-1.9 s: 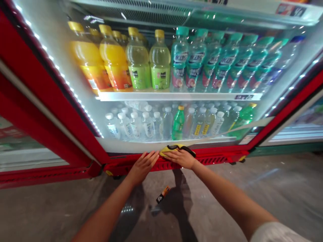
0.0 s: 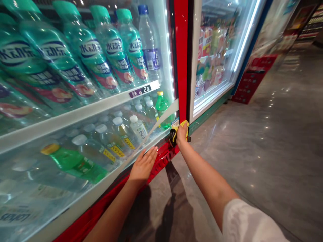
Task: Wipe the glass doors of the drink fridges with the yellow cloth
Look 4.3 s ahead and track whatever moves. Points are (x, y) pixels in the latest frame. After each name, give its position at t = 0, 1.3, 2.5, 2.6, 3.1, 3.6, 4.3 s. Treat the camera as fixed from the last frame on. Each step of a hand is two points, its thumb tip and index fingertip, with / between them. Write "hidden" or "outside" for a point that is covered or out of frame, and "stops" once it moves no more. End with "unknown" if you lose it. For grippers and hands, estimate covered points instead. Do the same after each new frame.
yellow cloth with black trim: hidden (166, 138) (143, 165) (133, 170) (79, 216) outside outside
left hand: (149, 163)/(159, 151) (127, 188)/(137, 172) outside/(80, 233) outside/(73, 239) outside outside outside

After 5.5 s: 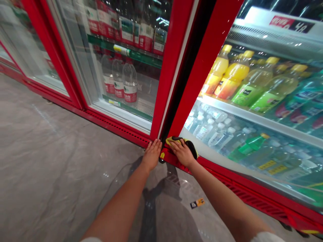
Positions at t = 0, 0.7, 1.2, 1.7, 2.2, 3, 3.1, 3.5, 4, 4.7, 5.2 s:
yellow cloth with black trim: (182, 145) (194, 140) (207, 153) (220, 156) (248, 160) (299, 173) (307, 181) outside outside outside outside
left hand: (155, 154)/(162, 142) (162, 151)/(168, 138) (169, 149)/(179, 137) (182, 151)/(195, 144) (196, 155)/(212, 153) (248, 171)/(262, 172) (253, 172)/(267, 173) (269, 173)/(287, 177) (275, 175)/(295, 181) (275, 172)/(293, 177) (264, 166)/(284, 169)
right hand: (175, 147)/(167, 141) (186, 145)/(178, 138) (201, 154)/(192, 148) (214, 161)/(205, 155) (236, 166)/(229, 157) (279, 173)/(300, 166) (291, 177)/(322, 175) outside (320, 194)/outside outside (308, 169)/outside

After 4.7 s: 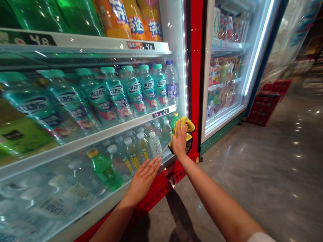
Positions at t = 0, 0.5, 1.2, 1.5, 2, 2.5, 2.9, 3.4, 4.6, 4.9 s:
yellow cloth with black trim: (183, 132) (168, 142) (134, 161) (124, 190) (43, 233) outside outside outside outside (81, 194)
left hand: (152, 175)/(162, 164) (136, 186)/(147, 172) outside/(80, 227) outside outside outside outside outside outside outside
right hand: (177, 138)/(181, 124) (162, 149)/(158, 136) (121, 178)/(103, 170) (108, 210)/(85, 220) outside unknown

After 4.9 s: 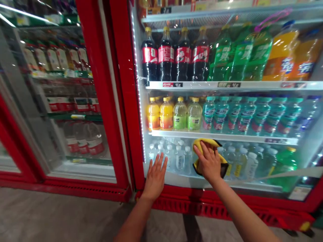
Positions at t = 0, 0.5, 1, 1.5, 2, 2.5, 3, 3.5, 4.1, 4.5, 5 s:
yellow cloth with black trim: (210, 155) (237, 162) (252, 165) (302, 151) outside (321, 142) (296, 144) (279, 146) (259, 145) (228, 145) (208, 147)
left hand: (158, 173)/(167, 158) (194, 167)/(207, 156) (226, 161)/(241, 152) (225, 160)/(238, 152) (221, 154)/(239, 151) (224, 153)/(247, 150) (226, 153)/(251, 150) (214, 153)/(232, 149) (191, 159)/(201, 147) (179, 162)/(179, 145) (166, 166)/(167, 147)
right hand: (198, 158)/(190, 148) (225, 163)/(217, 152) (247, 166)/(241, 153) (287, 157)/(301, 140) (314, 151)/outside (302, 140)/outside (281, 144)/(288, 128) (261, 150)/(261, 133) (238, 148)/(230, 137) (213, 148)/(200, 140) (195, 152)/(179, 149)

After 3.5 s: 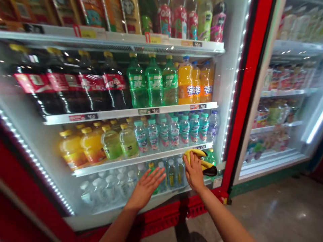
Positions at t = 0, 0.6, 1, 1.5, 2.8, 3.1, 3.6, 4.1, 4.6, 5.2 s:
yellow cloth with black trim: (200, 161) (184, 168) (160, 174) (141, 183) (58, 183) (61, 168) (82, 218) (95, 208) (108, 199) (145, 182)
left hand: (152, 183)/(166, 175) (129, 198)/(136, 184) (116, 206)/(111, 190) (100, 218)/(96, 197) (74, 229)/(65, 209) (70, 237)/(67, 213) outside/(46, 237) outside/(44, 233) (67, 233)/(64, 213) (105, 206)/(93, 194)
right hand: (191, 165)/(187, 153) (172, 171)/(162, 165) (150, 179)/(134, 177) (130, 191)/(109, 197) (27, 193)/(4, 202) (33, 187)/(5, 192) (63, 228)/(41, 238) (82, 221)/(62, 228) (99, 209)/(82, 213) (135, 190)/(122, 186)

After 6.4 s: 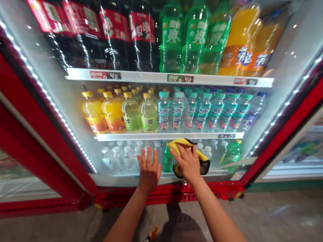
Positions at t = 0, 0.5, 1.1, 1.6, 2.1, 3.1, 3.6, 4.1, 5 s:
yellow cloth with black trim: (189, 155) (208, 151) (231, 157) (234, 159) (242, 160) (258, 138) (241, 129) (217, 131) (180, 125)
left hand: (158, 164)/(156, 151) (172, 162)/(179, 152) (189, 159)/(200, 149) (205, 157)/(220, 149) (217, 155)/(236, 149) (208, 150)/(226, 141) (192, 148)/(205, 137) (173, 150)/(180, 137) (136, 158)/(126, 141)
right hand: (184, 160)/(175, 150) (200, 157)/(197, 144) (223, 154)/(236, 145) (237, 152)/(249, 146) (250, 154)/(260, 151) (245, 136)/(260, 126) (225, 130)/(232, 115) (201, 132)/(197, 120) (163, 128)/(152, 117)

